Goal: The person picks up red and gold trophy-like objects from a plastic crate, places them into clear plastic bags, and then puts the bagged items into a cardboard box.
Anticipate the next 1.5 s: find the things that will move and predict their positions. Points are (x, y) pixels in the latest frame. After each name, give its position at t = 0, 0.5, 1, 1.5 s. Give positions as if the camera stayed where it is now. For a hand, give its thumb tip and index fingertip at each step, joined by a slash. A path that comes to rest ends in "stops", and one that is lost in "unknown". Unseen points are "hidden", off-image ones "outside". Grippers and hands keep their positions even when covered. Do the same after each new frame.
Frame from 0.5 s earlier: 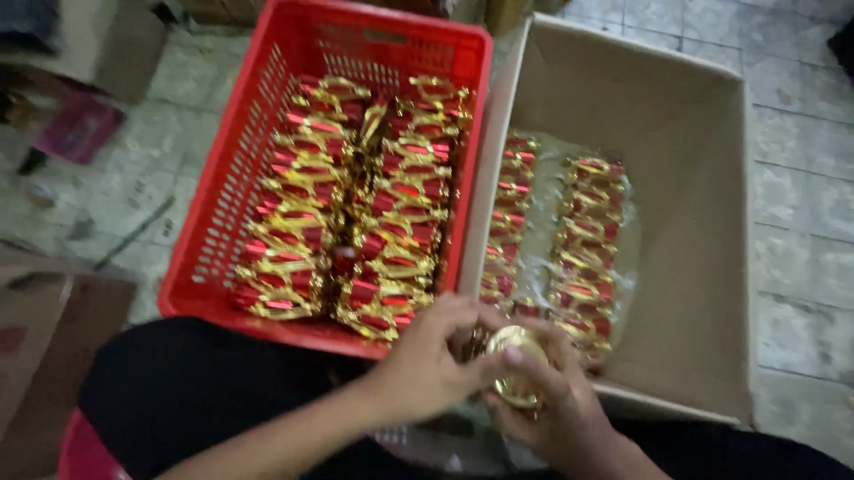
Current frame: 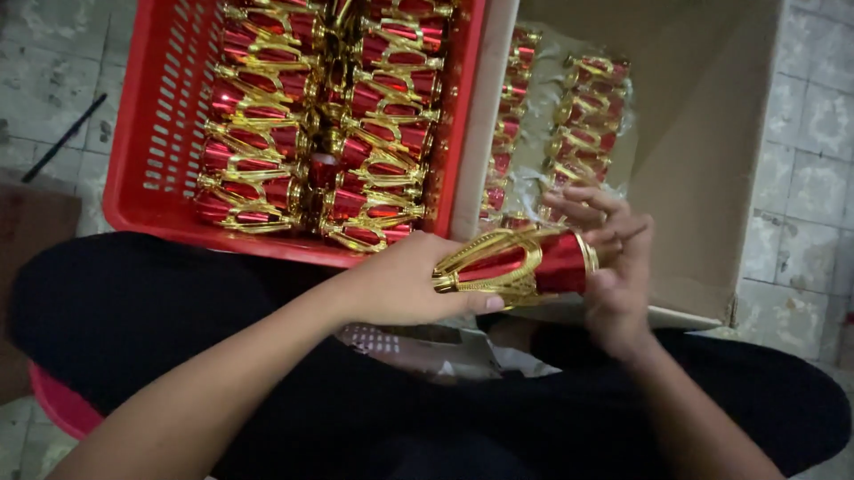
red and gold trophy piece: (518, 265) (516, 284) (529, 254) (525, 239)
left hand: (501, 305)/(484, 298) (468, 312)/(476, 279) (487, 281)/(501, 230) (491, 275)/(488, 233)
right hand: (605, 277)/(597, 239) (573, 277)/(540, 233) (597, 230)/(554, 205) (558, 221)/(547, 194)

